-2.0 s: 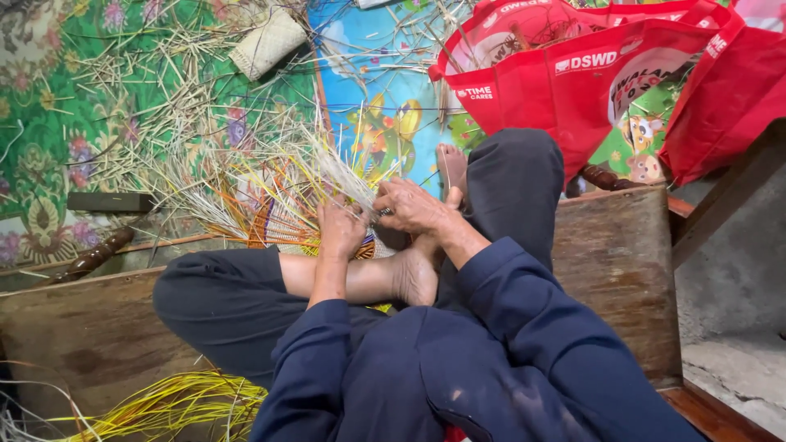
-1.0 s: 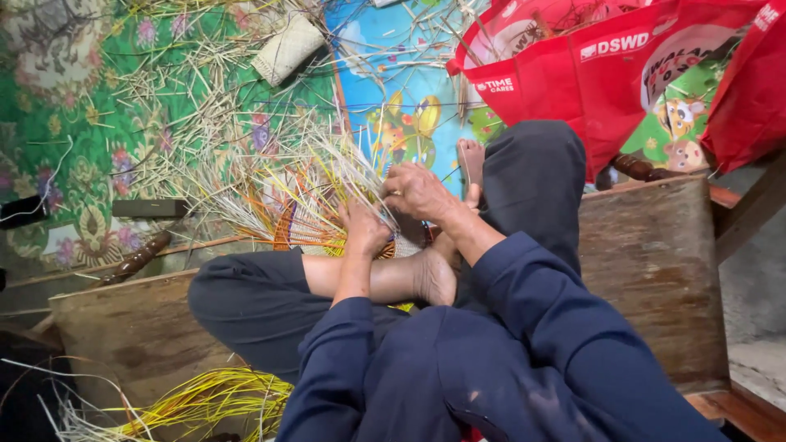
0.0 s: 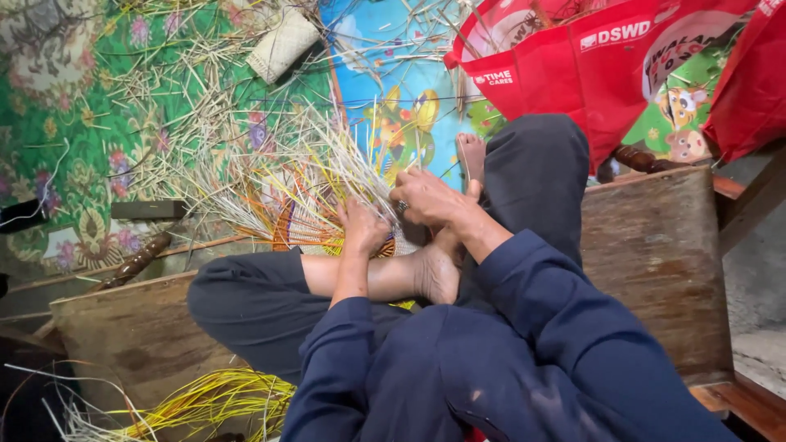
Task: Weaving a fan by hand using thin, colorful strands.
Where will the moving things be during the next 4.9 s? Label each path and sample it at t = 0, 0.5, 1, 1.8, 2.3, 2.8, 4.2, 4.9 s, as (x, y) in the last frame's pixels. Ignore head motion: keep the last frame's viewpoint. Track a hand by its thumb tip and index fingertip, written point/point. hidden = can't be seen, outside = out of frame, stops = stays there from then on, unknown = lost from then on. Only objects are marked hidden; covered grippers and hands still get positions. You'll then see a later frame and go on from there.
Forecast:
right hand: (404, 210)/(395, 206) (386, 202)/(396, 197) (388, 197)/(395, 195) (395, 208)/(401, 205) (390, 200)/(397, 198) (401, 211)/(404, 210) (408, 212)/(413, 210) (404, 206)/(410, 206)

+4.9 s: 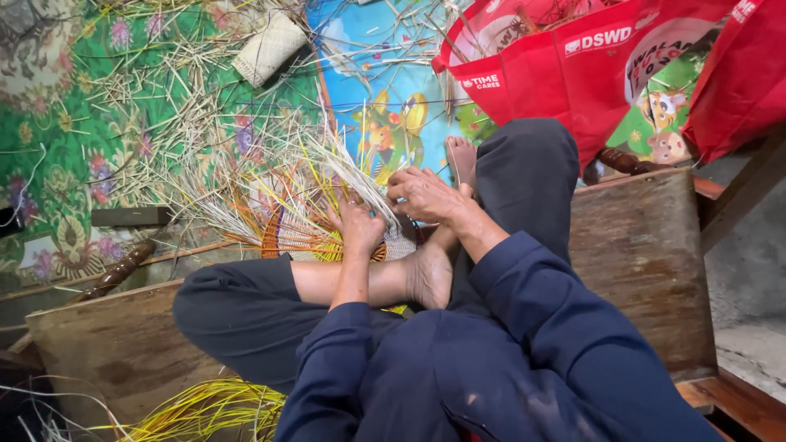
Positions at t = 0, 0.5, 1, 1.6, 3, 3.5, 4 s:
left hand: (383, 214)/(374, 207) (383, 216)/(374, 211) (386, 217)/(375, 213) (316, 183)/(317, 191) (335, 152)/(330, 154) (281, 163)/(278, 157) (222, 128)/(193, 125)
right hand: (393, 209)/(399, 209) (387, 198)/(392, 197) (382, 189)/(385, 188) (348, 197)/(351, 178) (360, 213)/(344, 214) (398, 241)/(393, 239) (574, 324)/(553, 340)

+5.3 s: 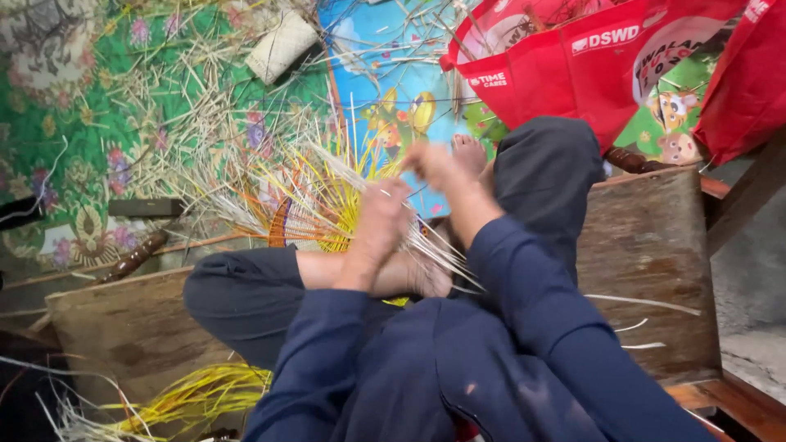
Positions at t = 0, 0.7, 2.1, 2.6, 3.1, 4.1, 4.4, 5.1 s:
left hand: (409, 206)/(405, 192) (403, 200)/(398, 197) (408, 207)/(398, 204) (392, 202)/(388, 201) (405, 207)/(397, 205) (408, 208)/(397, 203) (402, 204)/(388, 197) (384, 183)/(389, 198)
right hand: (410, 160)/(411, 161) (400, 192)/(409, 196) (463, 111)/(461, 114) (388, 180)/(397, 188) (449, 124)/(447, 125) (443, 127)/(446, 130) (379, 185)/(381, 192) (398, 164)/(394, 189)

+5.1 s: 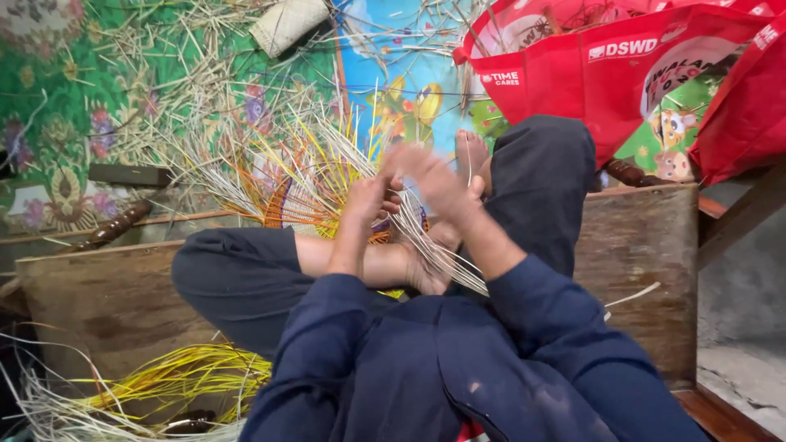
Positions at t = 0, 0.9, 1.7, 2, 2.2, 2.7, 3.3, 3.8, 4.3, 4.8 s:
single pale strand: hidden (392, 182) (305, 203) hidden hidden hidden hidden hidden hidden hidden
left hand: (391, 168)/(393, 185) (368, 218)/(370, 220) (207, 218)/(211, 212) (198, 236)/(198, 229) (192, 258)/(187, 250) (199, 304)/(196, 302) (367, 200)/(367, 193) (374, 212)/(367, 204) (374, 206)/(369, 200) (378, 211)/(371, 199)
right hand: (412, 151)/(404, 176) (409, 183)/(405, 186) (400, 182)/(401, 189) (397, 183)/(399, 189) (399, 181)/(400, 188) (409, 184)/(408, 183) (353, 152)/(360, 143) (388, 206)/(382, 205) (388, 202)/(388, 203) (395, 204)/(390, 207)

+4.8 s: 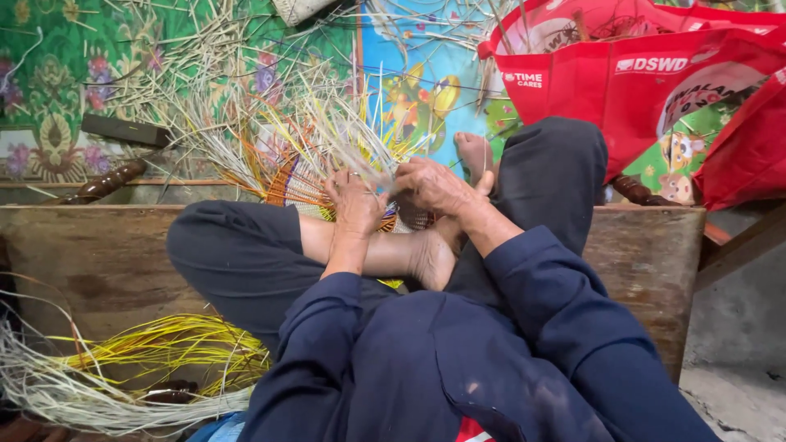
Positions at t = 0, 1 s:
right hand: (407, 193)/(401, 196) (392, 180)/(400, 178)

